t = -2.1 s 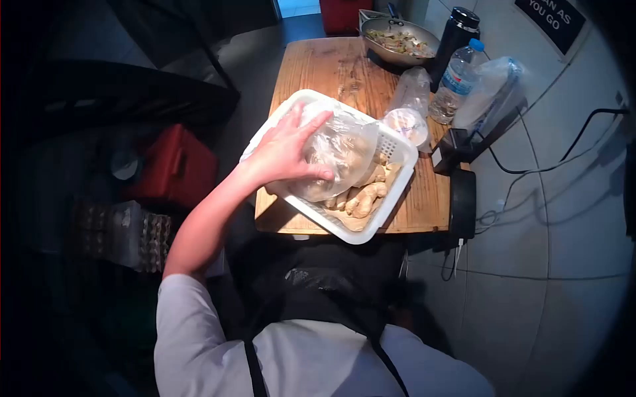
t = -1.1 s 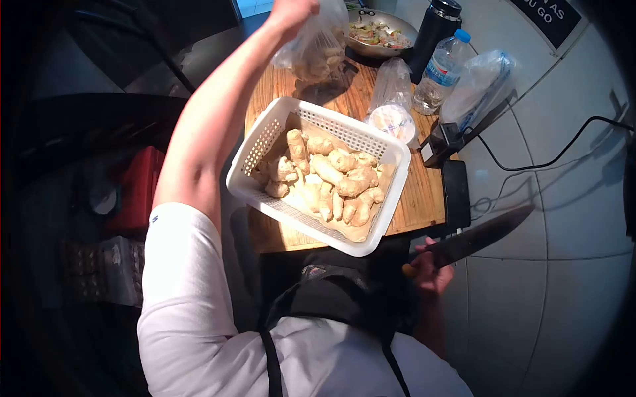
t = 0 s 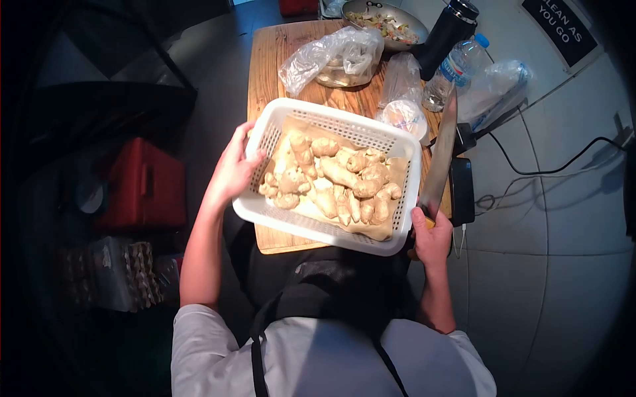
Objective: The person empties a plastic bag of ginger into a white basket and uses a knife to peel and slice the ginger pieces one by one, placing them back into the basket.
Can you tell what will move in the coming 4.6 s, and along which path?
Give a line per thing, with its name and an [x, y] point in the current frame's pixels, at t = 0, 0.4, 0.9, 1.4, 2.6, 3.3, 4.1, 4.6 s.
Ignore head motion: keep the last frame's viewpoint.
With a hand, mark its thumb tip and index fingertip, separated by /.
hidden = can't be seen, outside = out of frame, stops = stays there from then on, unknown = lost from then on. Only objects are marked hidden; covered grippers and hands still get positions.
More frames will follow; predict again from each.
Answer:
clear plastic bag of ginger: [338, 58] [338, 58] [338, 58] [338, 58] [331, 58] [287, 49] [295, 85] [294, 69]
white plastic basket: [328, 177] [313, 176] [295, 177] [293, 177] [315, 183] stops
large yellow-handled knife: [439, 167] [443, 165] [397, 171] [381, 158] [422, 201] stops
left hand: [264, 150]/[257, 124] [243, 166]/[225, 137] [229, 202]/[224, 187] [226, 213]/[223, 187] [230, 178]/[208, 154] [194, 96]/[285, 66] [226, 120]/[227, 89] [209, 100]/[247, 98]
right hand: [414, 210]/[415, 202] [425, 211]/[429, 202] [407, 205]/[415, 188] [393, 193]/[400, 173] [352, 43]/[359, 21] outside [384, 45]/[363, 37] [378, 23]/[363, 23]

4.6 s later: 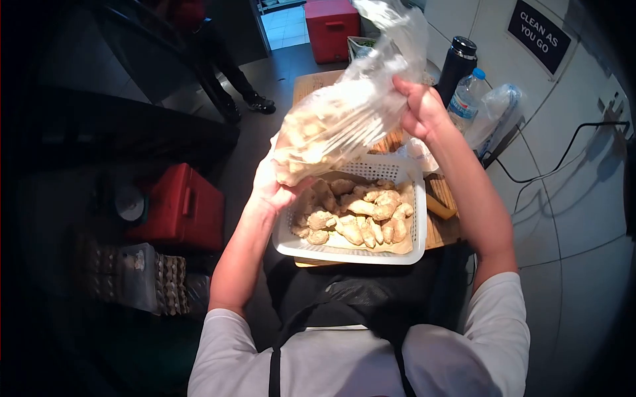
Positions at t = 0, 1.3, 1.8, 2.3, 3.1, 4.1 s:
clear plastic bag of ginger: [338, 117] [333, 85] [343, 107] [343, 115] [335, 119] [335, 119]
large yellow-handled knife: [433, 201] [433, 201] hidden hidden [431, 192] [452, 219]
plastic sleeve of cups: [421, 153] [421, 153] [421, 153] [421, 153] [421, 153] [441, 132]
left hand: [274, 138]/[302, 139] [275, 127]/[299, 128] [329, 130]/[317, 102] [345, 142]/[333, 123] [268, 188]/[248, 161] [427, 162]/[427, 115]
right hand: [394, 78]/[384, 79] [343, 53]/[336, 51] [348, 138]/[335, 134] [425, 162]/[423, 153] [438, 209]/[436, 213] [457, 280]/[455, 276]

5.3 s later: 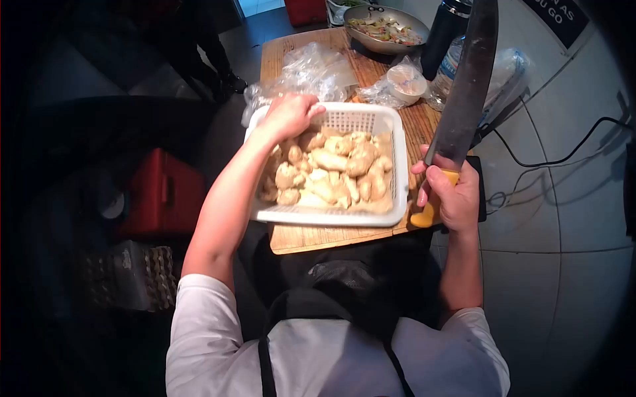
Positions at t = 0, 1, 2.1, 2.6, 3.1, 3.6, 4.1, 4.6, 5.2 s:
large yellow-handled knife: [460, 114] [369, 55] [292, 81] [279, 118] [273, 119] [261, 145] [266, 118] [286, 100] [342, 164]
elongated piece of ginger: [292, 152] [289, 91] [266, 110] [268, 105] [248, 101] [264, 113] [278, 106] [225, 151] [239, 198]
left hand: [321, 109]/[314, 108] [280, 98]/[299, 87] [241, 98]/[272, 99] [250, 101]/[276, 103] [225, 100]/[253, 95] [239, 107]/[268, 105] [252, 103]/[277, 100] [233, 134]/[237, 141] [249, 188]/[238, 187]
right hand: [428, 169]/[419, 152] [345, 75]/[337, 60] [313, 109]/[320, 101] [294, 134]/[305, 112] [290, 136]/[304, 112] [280, 159]/[279, 116] [280, 136]/[289, 92] [307, 124]/[332, 104] [356, 186]/[372, 160]

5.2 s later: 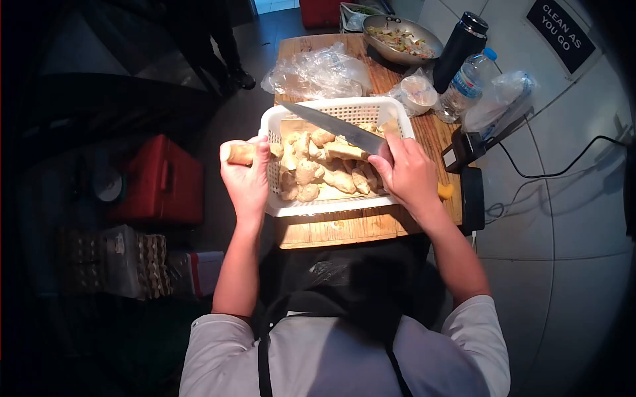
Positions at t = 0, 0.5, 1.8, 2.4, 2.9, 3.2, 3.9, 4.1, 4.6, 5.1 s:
large yellow-handled knife: [358, 139] [325, 160] [299, 184] [300, 177] [286, 152] [329, 99] [298, 160] [299, 156] [298, 135] [325, 125]
elongated piece of ginger: [252, 153] hidden hidden hidden [287, 181] [330, 187] [314, 177] [310, 174] [299, 168] [309, 155]
left hand: [266, 142]/[252, 143] [309, 148]/[331, 140] [295, 164]/[317, 154] [297, 162]/[321, 151] [289, 165]/[310, 152] [312, 177]/[330, 161] [296, 156]/[312, 146] [307, 160]/[317, 145] [303, 164]/[317, 148] [305, 157]/[305, 131]
right hand: [369, 161]/[387, 140] [336, 187]/[361, 146] [328, 212]/[352, 157] [328, 209]/[352, 156] [318, 190]/[337, 148] [351, 142]/[357, 139] [337, 198]/[356, 154] [335, 196]/[357, 152] [332, 182]/[348, 145] [362, 177]/[371, 145]

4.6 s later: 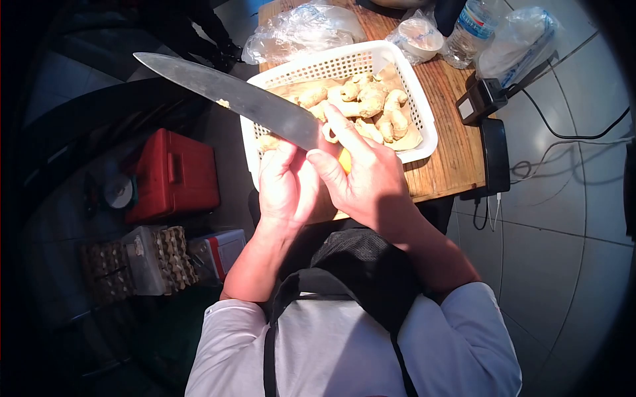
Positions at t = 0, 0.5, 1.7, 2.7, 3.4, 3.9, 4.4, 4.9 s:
large yellow-handled knife: [263, 108] [298, 88] [275, 170] [273, 134] [277, 149] [266, 141] [267, 133] [267, 102]
elongated piece of ginger: [278, 144] [288, 127] [278, 125] [290, 120] [289, 117] [287, 115] [294, 123] [304, 149]
left hand: [281, 139]/[297, 117] [282, 131]/[281, 99] [256, 100]/[278, 89] [269, 102]/[296, 91] [270, 99]/[293, 83] [267, 100]/[289, 89] [276, 104]/[296, 88] [286, 121]/[290, 98]
right hand: [315, 158]/[330, 108] [353, 145]/[362, 103] [323, 206]/[331, 153] [328, 178]/[336, 125] [326, 189]/[334, 137] [321, 172]/[325, 122] [318, 168]/[324, 117] [314, 133]/[316, 100]

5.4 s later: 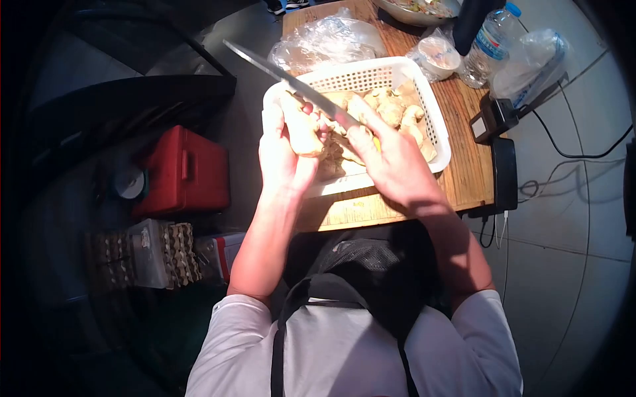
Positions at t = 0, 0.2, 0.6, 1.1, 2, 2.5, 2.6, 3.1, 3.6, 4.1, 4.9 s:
large yellow-handled knife: [316, 99] [299, 126] [306, 145] [308, 147] [300, 144] [308, 146] [310, 141] [308, 123] [327, 86] [312, 117] [313, 128]
elongated piece of ginger: [300, 125] [294, 116] [291, 114] [296, 117] [309, 120] [318, 122] [322, 122] [332, 155] [344, 161] [330, 160] [318, 161]
left hand: [275, 106]/[299, 95] [268, 95]/[290, 88] [256, 94]/[278, 86] [265, 95]/[289, 87] [294, 102]/[314, 92] [301, 104]/[321, 91] [309, 104]/[328, 95] [318, 114]/[340, 101] [331, 134]/[352, 128] [321, 121]/[339, 110] [309, 119]/[330, 115]
right hand: [354, 132]/[362, 104] [343, 158]/[352, 119] [340, 180]/[352, 137] [341, 184]/[354, 141] [344, 179]/[356, 133] [351, 185]/[364, 136] [352, 180]/[364, 131] [355, 163]/[364, 117] [366, 124]/[370, 99] [352, 152]/[360, 115] [364, 164]/[365, 131]

